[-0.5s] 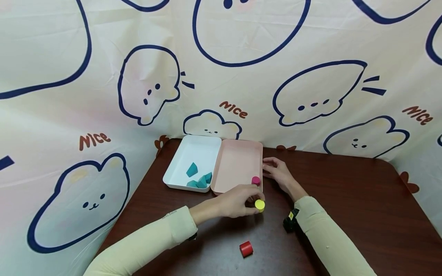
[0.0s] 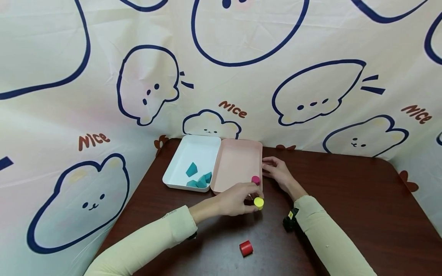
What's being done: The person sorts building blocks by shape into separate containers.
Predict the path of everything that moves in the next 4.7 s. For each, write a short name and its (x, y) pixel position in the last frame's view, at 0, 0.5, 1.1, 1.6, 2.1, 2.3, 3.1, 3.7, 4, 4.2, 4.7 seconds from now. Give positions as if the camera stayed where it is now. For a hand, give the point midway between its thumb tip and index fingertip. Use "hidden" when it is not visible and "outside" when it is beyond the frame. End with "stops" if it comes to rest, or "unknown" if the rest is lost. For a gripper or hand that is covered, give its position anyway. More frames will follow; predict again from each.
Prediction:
yellow cylinder block: (258, 203) (254, 195) (249, 185) stops
left hand: (256, 205) (251, 196) (247, 186) (245, 184) (245, 184) (244, 184) (241, 182) (250, 194) (254, 203) (255, 209) (252, 221)

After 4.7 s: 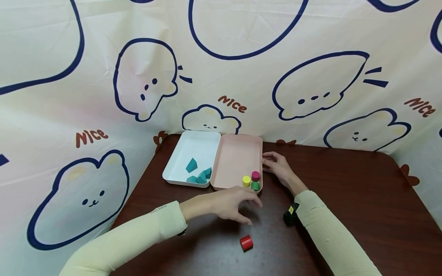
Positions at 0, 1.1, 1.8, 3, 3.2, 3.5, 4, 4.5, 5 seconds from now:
red cylinder block: (247, 242) (247, 242) (247, 243) (251, 224) (251, 222) (249, 215) (246, 207) (244, 200) (243, 189)
left hand: (252, 217) (248, 244) (246, 246) (248, 227) (248, 224) (245, 217) (244, 208) (243, 201) (242, 191)

